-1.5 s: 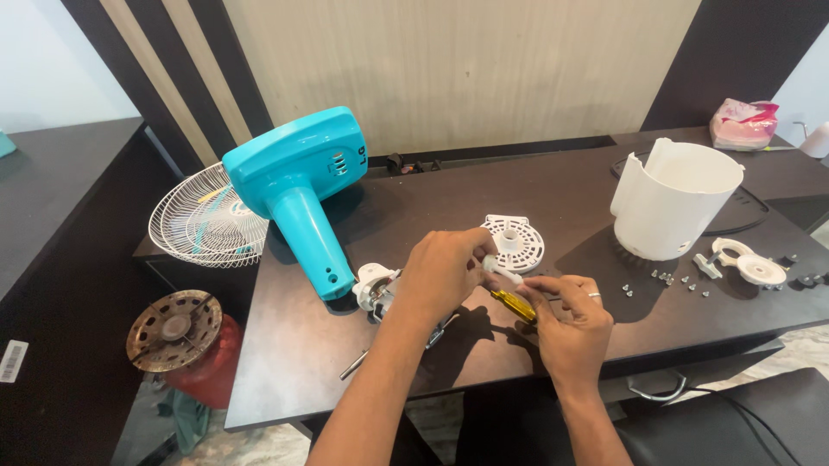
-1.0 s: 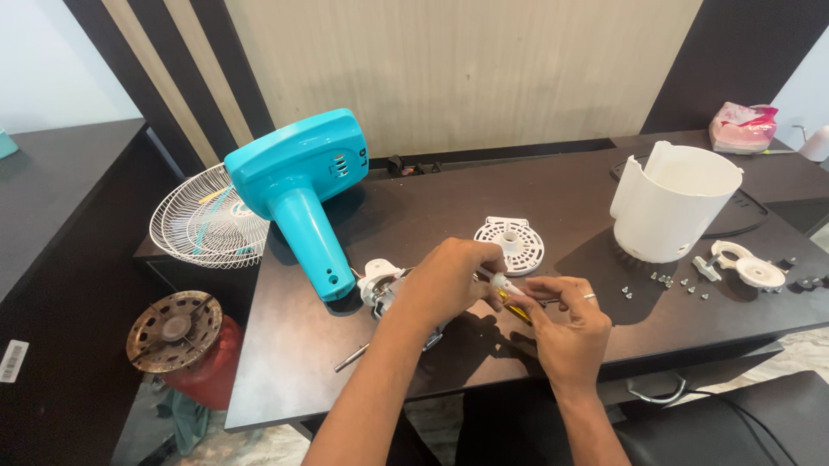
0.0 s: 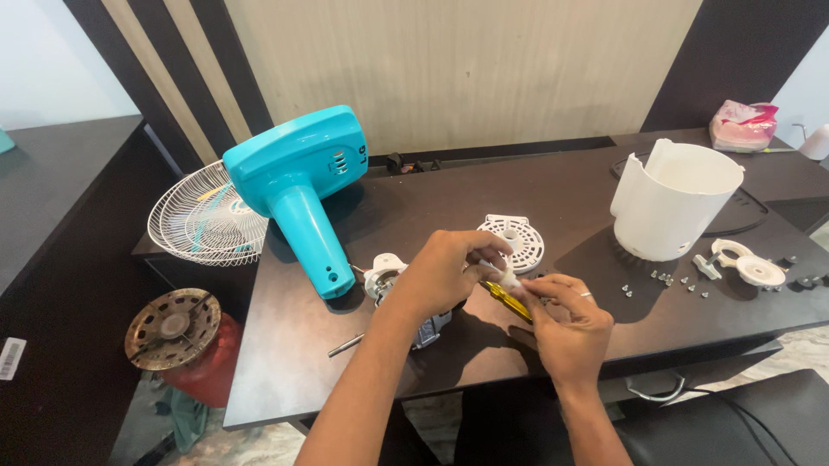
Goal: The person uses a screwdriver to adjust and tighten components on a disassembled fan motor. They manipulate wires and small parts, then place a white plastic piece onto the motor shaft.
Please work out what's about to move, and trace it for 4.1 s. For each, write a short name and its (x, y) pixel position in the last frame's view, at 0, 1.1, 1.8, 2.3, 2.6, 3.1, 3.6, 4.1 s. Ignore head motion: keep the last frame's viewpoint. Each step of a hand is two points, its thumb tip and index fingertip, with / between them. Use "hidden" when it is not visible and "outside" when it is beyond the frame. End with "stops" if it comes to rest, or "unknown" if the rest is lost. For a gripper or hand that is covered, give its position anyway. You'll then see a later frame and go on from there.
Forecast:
white plastic gear shaft: (510, 281) (489, 287) (463, 294) (455, 293) stops
left hand: (492, 273)/(509, 249) (451, 224)/(464, 230) (449, 224)/(463, 226) (452, 233)/(459, 236) (454, 232)/(461, 238) (451, 222)/(459, 231) (454, 223)/(459, 231) (457, 216)/(460, 232)
right hand: (524, 295)/(527, 283) (498, 298)/(510, 289) (474, 306)/(483, 293) (462, 305)/(468, 293) (463, 305)/(464, 281) (468, 306)/(474, 282) (464, 311)/(468, 293) (455, 303)/(464, 296)

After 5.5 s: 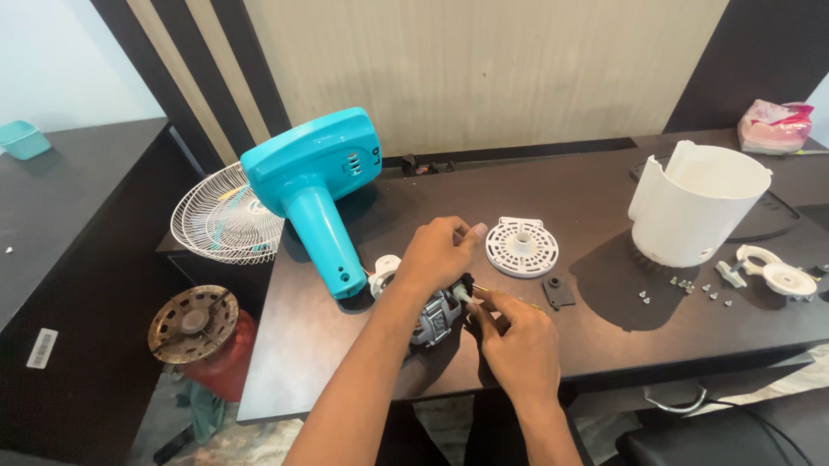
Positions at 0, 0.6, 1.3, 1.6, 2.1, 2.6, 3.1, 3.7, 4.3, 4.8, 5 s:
white plastic gear shaft: (461, 295) (460, 291) (427, 309) (378, 342) (372, 336) (397, 322) (416, 311) (430, 309) (435, 305) stops
metal fan motor: (433, 315) (421, 305) (377, 320) (330, 341) (323, 336) (351, 325) (377, 320) (394, 322) (400, 318) stops
left hand: (484, 228)/(470, 239) (454, 237)/(437, 267) (423, 264)/(410, 285) (384, 303)/(381, 310) (378, 303)/(373, 309) (407, 285)/(405, 295) (431, 278)/(413, 290) (437, 272)/(424, 284) (436, 268)/(423, 276) (431, 256)/(412, 261) (425, 241)/(413, 245)
right hand: (472, 306)/(476, 288) (469, 306)/(472, 287) (466, 324)/(466, 313) (440, 349)/(437, 320) (412, 353)/(410, 315) (424, 344)/(425, 301) (434, 343)/(439, 290) (440, 336)/(449, 286) (527, 299)/(529, 278) (534, 304)/(558, 285) (542, 302)/(565, 273)

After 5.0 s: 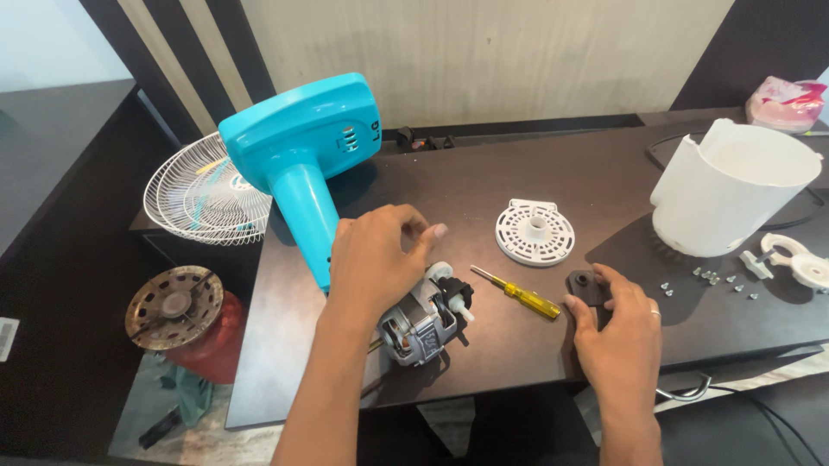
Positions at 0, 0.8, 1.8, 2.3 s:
black plastic cover plate: (587, 289) (598, 291) (461, 304) (476, 291)
left hand: (441, 234)/(425, 239) (460, 272)/(456, 271) stops
right hand: (571, 303)/(598, 270) (613, 285)/(614, 271) (477, 307)/(475, 298) (481, 311)/(482, 311)

